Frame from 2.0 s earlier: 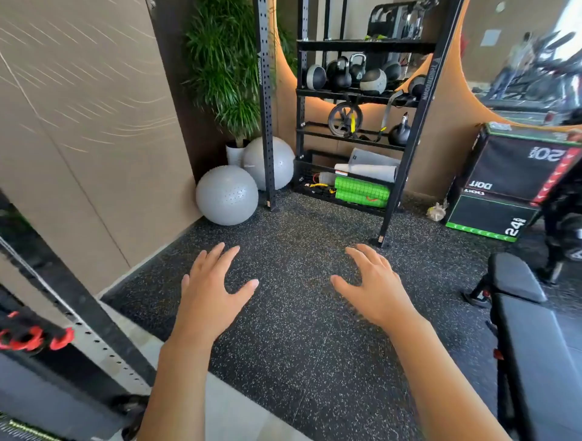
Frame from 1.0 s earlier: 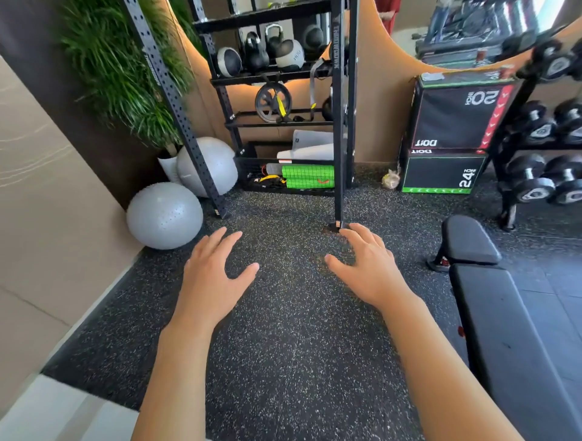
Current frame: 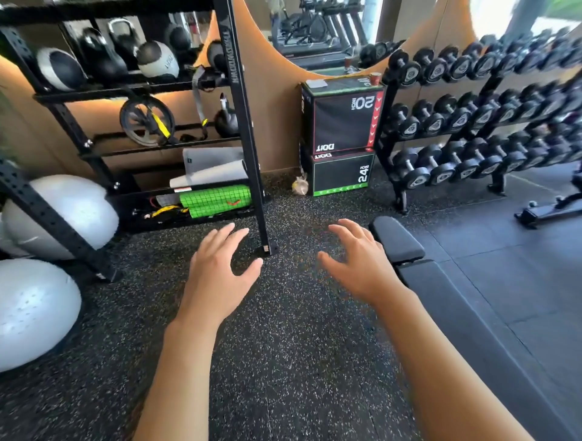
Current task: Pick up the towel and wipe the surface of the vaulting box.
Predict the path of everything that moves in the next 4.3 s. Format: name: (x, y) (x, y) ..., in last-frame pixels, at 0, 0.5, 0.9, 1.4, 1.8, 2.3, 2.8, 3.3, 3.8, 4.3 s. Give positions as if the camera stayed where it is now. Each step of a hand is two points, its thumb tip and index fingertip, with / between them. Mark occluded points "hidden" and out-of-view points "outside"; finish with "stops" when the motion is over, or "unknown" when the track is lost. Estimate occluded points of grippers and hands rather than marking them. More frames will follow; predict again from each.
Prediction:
left hand: (259, 257)/(245, 226) (319, 193)/(307, 172) (346, 159)/(335, 142) (331, 131)/(324, 118) (312, 110)/(307, 100) (309, 98)/(305, 89) (324, 80)/(320, 72) (319, 75)/(315, 68) (306, 67)/(304, 62) (312, 66)/(310, 62)
right hand: (320, 250)/(331, 223) (361, 192)/(368, 174) (383, 161)/(388, 146) (360, 134)/(368, 123) (337, 114)/(345, 105) (332, 100)/(339, 93) (346, 84)/(350, 78) (337, 80)/(341, 75) (324, 71)/(328, 68) (326, 67)/(329, 64)

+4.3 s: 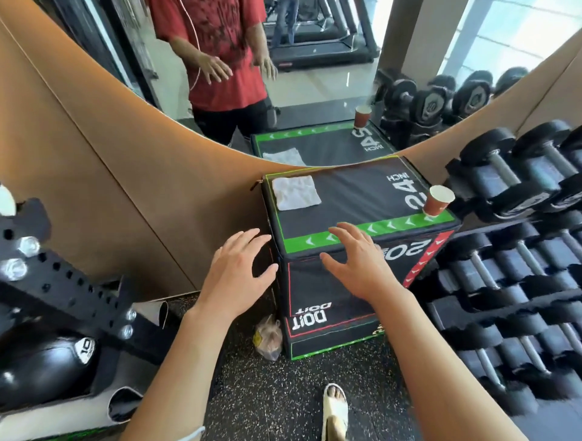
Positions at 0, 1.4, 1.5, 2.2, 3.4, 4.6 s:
white towel: (296, 192) (299, 194) (306, 200) (317, 223) (336, 239) outside
left hand: (273, 262)/(267, 233) (275, 209)/(278, 198) (282, 213)/(284, 202) (291, 226)/(293, 215) (311, 225)/(317, 216) (531, 431)/(545, 422)
right hand: (322, 253)/(331, 227) (292, 209)/(299, 201) (298, 216)/(306, 209) (306, 236)/(312, 214) (328, 235)/(342, 233) outside

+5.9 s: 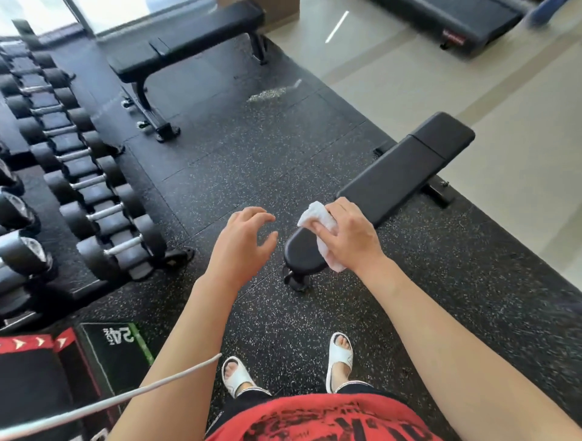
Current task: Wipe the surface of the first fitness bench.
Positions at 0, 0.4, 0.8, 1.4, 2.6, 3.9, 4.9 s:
white towel: (317, 223) (368, 212) (351, 211) (330, 178) (314, 217) (298, 268) (285, 244)
left hand: (274, 233)/(271, 219) (326, 227)/(320, 214) (307, 221)/(301, 209) (289, 196)/(281, 185) (290, 240)/(282, 230) (294, 278)/(290, 273) (296, 267)/(292, 261)
right hand: (313, 222)/(327, 220) (363, 209)/(374, 210) (345, 208)/(355, 209) (324, 176)/(334, 176) (313, 215)/(310, 214) (301, 270)/(297, 268) (281, 241)/(284, 239)

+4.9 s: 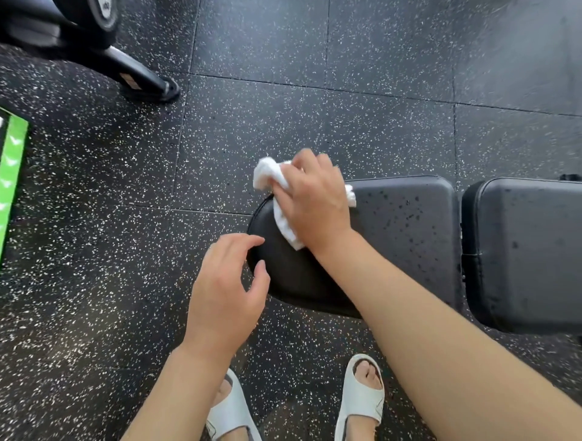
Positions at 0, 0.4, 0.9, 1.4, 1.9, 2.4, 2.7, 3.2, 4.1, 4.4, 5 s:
white towel: (282, 193) (323, 276) (286, 201) (298, 196) (346, 210) (338, 238) (257, 243) (339, 206) (354, 199) (418, 187) (419, 188)
left hand: (257, 264)/(259, 242) (263, 262)/(263, 238) (270, 254)/(263, 230) (268, 257)/(259, 234) (257, 268)/(259, 243) (247, 289)/(246, 253) (228, 288)/(230, 252) (287, 254)/(295, 226) (334, 236)/(329, 202) stops
right hand: (279, 179)/(290, 181) (321, 285)/(317, 266) (285, 201)/(292, 193) (298, 195)/(305, 189) (345, 209)/(349, 194) (336, 240)/(337, 223) (257, 260)/(260, 234) (340, 208)/(339, 198) (353, 203)/(355, 188) (421, 183)/(421, 179) (424, 185)/(421, 178)

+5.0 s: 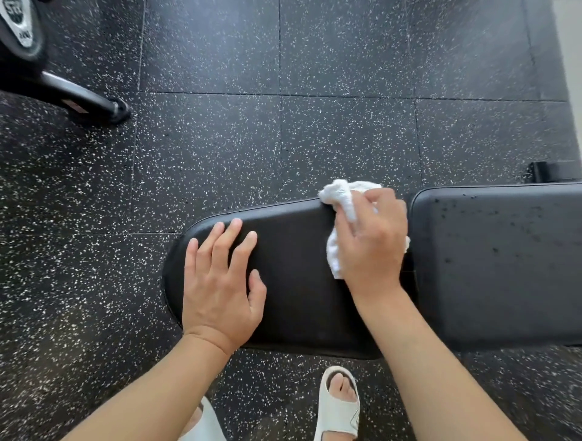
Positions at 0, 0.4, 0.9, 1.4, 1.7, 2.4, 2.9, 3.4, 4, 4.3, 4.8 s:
white towel: (342, 209) (296, 219) (322, 313) (359, 209) (369, 312) (318, 334) (305, 263) (372, 247) (345, 287) (311, 199) (270, 216)
right hand: (345, 206)/(345, 197) (296, 225)/(302, 209) (318, 323)/(322, 300) (361, 203)/(358, 201) (366, 312)/(371, 291) (324, 355)/(320, 329) (300, 275)/(306, 252) (374, 241)/(372, 239) (347, 292)/(344, 272) (313, 193)/(314, 196) (253, 201)/(272, 210)

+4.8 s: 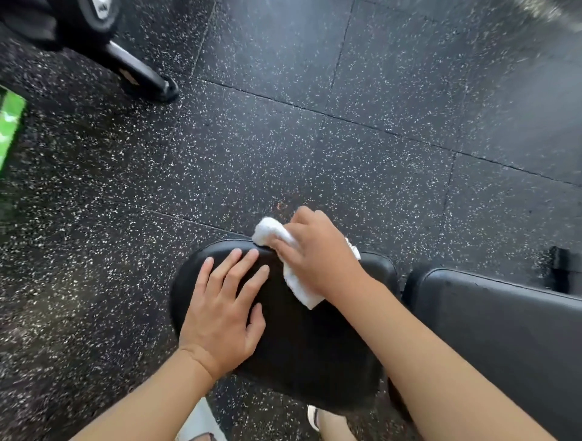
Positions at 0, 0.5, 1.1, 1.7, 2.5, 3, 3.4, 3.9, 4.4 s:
white towel: (286, 255) (290, 253) (371, 263) (287, 253) (157, 311) (148, 310) (222, 286) (272, 323) (232, 259)
left hand: (256, 304)/(261, 268) (255, 305)/(261, 269) (254, 306)/(261, 269) (257, 305)/(264, 270) (200, 399)/(205, 368) (147, 395)/(160, 371) (143, 371)/(155, 350) (213, 330)/(215, 304) (218, 333)/(218, 304)
right hand: (274, 238)/(288, 248) (276, 239)/(283, 245) (358, 245)/(365, 261) (271, 233)/(291, 249) (157, 327)/(171, 311) (142, 321)/(165, 311) (219, 289)/(214, 271) (278, 332)/(270, 315) (232, 272)/(232, 256)

